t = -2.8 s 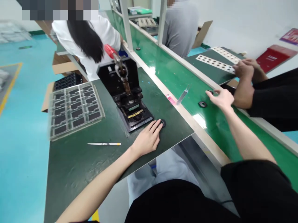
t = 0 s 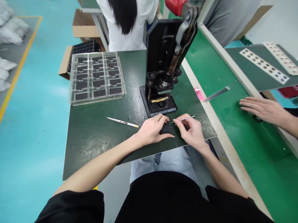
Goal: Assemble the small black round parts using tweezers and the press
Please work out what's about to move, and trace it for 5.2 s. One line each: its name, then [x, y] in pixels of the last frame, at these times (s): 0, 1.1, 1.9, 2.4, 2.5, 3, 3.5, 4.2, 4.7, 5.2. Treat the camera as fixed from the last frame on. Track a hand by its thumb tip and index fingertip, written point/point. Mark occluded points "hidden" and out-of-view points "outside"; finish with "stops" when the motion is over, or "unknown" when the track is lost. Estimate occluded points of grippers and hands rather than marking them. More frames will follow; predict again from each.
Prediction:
thin metal tweezers: [183, 119] [183, 127] [211, 125] [184, 128] [183, 127] [176, 129] [174, 130] [191, 122] [184, 120] [178, 119]
right hand: [175, 119]/[176, 123] [175, 127]/[175, 130] [199, 121]/[194, 116] [186, 125]/[181, 119] [186, 124]/[183, 118] [178, 130]/[175, 131] [173, 131]/[170, 129] [185, 122]/[184, 116] [181, 120]/[184, 120] [174, 121]/[181, 123]

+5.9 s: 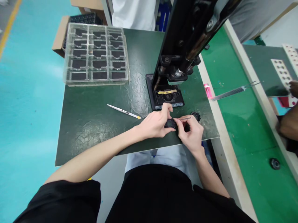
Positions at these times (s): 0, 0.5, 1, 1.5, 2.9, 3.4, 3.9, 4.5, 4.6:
black round part: [171, 124] [171, 125] [176, 100] [187, 97] [187, 97] [187, 97] [178, 97] [233, 117] [247, 120]
thin metal tweezers: [183, 119] [199, 115] [218, 131] [214, 128] [217, 131] [214, 133] hidden hidden hidden
left hand: [172, 130]/[171, 113] [173, 130]/[170, 114] [173, 103]/[160, 91] [162, 111]/[159, 103] unknown
right hand: [177, 120]/[177, 124] [191, 115]/[191, 121] [207, 123]/[201, 119] [208, 123]/[202, 119] [213, 125]/[210, 117] [213, 127]/[205, 118] [175, 98]/[174, 92] [216, 117]/[222, 118] [232, 117]/[240, 122]

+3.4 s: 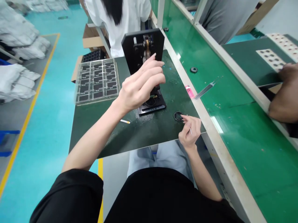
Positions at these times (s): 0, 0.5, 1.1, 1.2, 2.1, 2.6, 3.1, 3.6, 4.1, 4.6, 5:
black round part: [150, 102] [150, 103] [197, 112] [220, 113] [209, 95] stops
black round part: [178, 116] [178, 116] [178, 116] [178, 116] [156, 123] [156, 125] [155, 124] [156, 127] stops
thin metal tweezers: [190, 129] hidden hidden hidden [207, 125] [153, 100] [160, 96] [169, 106] [152, 99] [164, 99] [163, 118]
left hand: [161, 80]/[157, 81] outside/[130, 23] [154, 115]/[158, 112] [163, 125]/[170, 121] [161, 129]/[160, 119] [160, 131]/[158, 120] [155, 131]/[156, 119] [161, 136]/[156, 120] stops
right hand: [188, 123]/[181, 116] [152, 104]/[154, 99] [195, 114]/[203, 114] [217, 113]/[226, 116] [213, 120]/[203, 120] [150, 98]/[149, 99] [154, 97]/[154, 100] [161, 106]/[161, 108] [148, 98]/[150, 102] [157, 102]/[157, 105] [159, 121]/[159, 124]

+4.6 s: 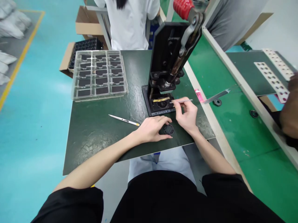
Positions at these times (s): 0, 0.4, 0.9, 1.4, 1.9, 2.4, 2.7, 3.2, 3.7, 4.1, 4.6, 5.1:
black round part: [169, 129] [169, 130] [169, 129] [167, 130] [169, 130] [169, 130] [170, 130] [169, 130] [169, 129] [169, 127] [163, 103] [165, 104]
black round part: [217, 102] [217, 102] [217, 102] [217, 102] [217, 102] [217, 102] [217, 102] [217, 102] [232, 127] [237, 135] [245, 141] [174, 131]
thin metal tweezers: [182, 102] [177, 121] [178, 122] [173, 123] [189, 125] [177, 122] [176, 124] [176, 124] [230, 121] hidden hidden hidden
press lever with red grip: [183, 7] [183, 7] [183, 7] [183, 7] [183, 7] [183, 7] [183, 7] [183, 7] [183, 7] [183, 7] [183, 7] [186, 2]
left hand: [171, 138]/[170, 124] [172, 138]/[169, 122] [172, 138]/[169, 121] [171, 137]/[168, 122] [173, 138]/[167, 123] [173, 138]/[167, 123] [173, 138]/[167, 123] [172, 137]/[167, 124] [173, 138]/[166, 124] [173, 135]/[166, 122] [166, 111]/[155, 101] outside
right hand: [174, 104]/[172, 107] [173, 124]/[173, 127] [173, 124]/[174, 128] [171, 125]/[172, 130] [190, 124]/[182, 114] [183, 124]/[178, 121] [183, 126]/[177, 123] [175, 126]/[175, 129] [219, 122]/[217, 123] [233, 139]/[241, 139] [242, 135]/[252, 143] [172, 137]/[168, 136]

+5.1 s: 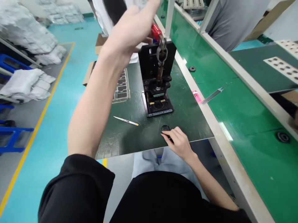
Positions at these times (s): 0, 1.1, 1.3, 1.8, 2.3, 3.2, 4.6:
black round part: [158, 105] [158, 105] [159, 105] [224, 121] [262, 142] stops
thin metal tweezers: hidden hidden hidden hidden [260, 106] [170, 105] [166, 121]
right hand: [165, 135]/[162, 134] [163, 129]/[165, 125] [153, 109]/[162, 106] [217, 120]/[229, 120] [260, 104]/[248, 110] [170, 102]/[166, 106] [166, 122]/[167, 127]

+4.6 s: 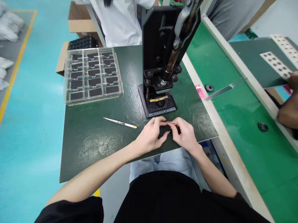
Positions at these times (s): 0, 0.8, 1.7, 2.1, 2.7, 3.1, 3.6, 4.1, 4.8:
black round part: [263, 128] [263, 128] [263, 128] [263, 128] [263, 128] [279, 136] [285, 140] [290, 127] outside
black round part: [164, 129] [167, 129] [167, 130] [166, 130] [162, 127] [169, 125] [168, 125] [168, 126] [166, 120]
black round part: [210, 88] [210, 88] [210, 88] [210, 88] [210, 88] [210, 88] [210, 88] [210, 88] [265, 140]
thin metal tweezers: [171, 123] [189, 122] [174, 122] [174, 122] [173, 120] outside hidden hidden hidden
left hand: [167, 132]/[167, 122] [171, 137]/[169, 124] [170, 136]/[165, 123] [170, 135]/[165, 124] [168, 129]/[162, 119] [173, 130]/[165, 118] [171, 130]/[165, 118] [170, 130]/[165, 119] [167, 124]/[162, 113]
right hand: [171, 123]/[172, 129] [186, 127]/[180, 117] [169, 123]/[172, 125] [169, 124]/[171, 126] [170, 116]/[173, 122] outside/[286, 140] [270, 137]/[276, 139] unknown

